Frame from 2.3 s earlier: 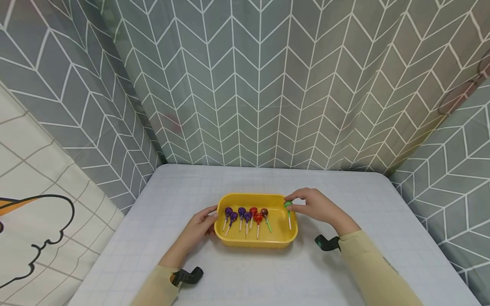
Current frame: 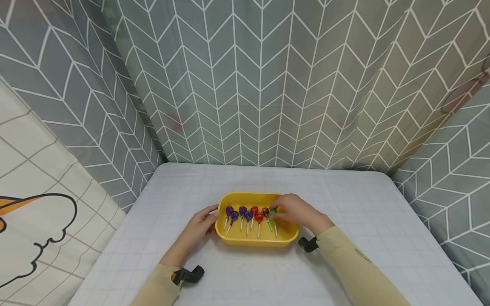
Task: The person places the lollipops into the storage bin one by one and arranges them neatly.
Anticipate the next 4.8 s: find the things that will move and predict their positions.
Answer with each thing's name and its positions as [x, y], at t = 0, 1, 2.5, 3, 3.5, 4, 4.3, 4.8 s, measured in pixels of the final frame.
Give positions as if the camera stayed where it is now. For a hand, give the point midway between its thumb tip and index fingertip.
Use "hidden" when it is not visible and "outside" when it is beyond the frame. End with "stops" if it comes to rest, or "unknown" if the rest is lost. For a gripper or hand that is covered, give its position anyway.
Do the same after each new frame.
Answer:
right hand: [269, 218] [269, 219] [270, 215] [276, 211] [285, 208] [298, 208] [305, 210] [323, 215]

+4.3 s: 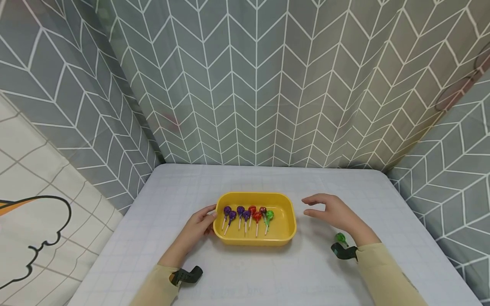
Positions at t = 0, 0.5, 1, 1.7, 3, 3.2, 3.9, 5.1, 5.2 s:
green lollipop with white stick: [341, 239] [341, 239] [341, 239] [341, 239] [341, 239] [340, 239] [338, 236] [327, 221] [326, 220]
right hand: [303, 209] [320, 213] [333, 223] [338, 234] [338, 241] [338, 241] [335, 236] [324, 221] [323, 220]

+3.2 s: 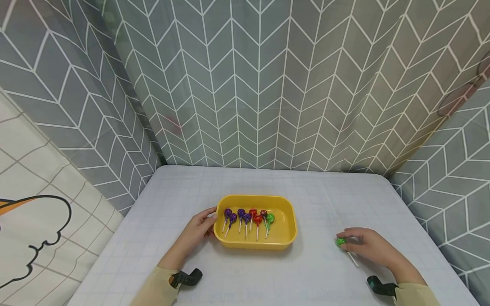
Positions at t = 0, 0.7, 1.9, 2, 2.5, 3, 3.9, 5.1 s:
green lollipop with white stick: [341, 244] [339, 241] [328, 225] [327, 224] [322, 219] [312, 212] [296, 205] [285, 208]
right hand: [339, 246] [336, 241] [325, 225] [324, 224] [318, 219] [310, 212] [294, 206] [281, 209]

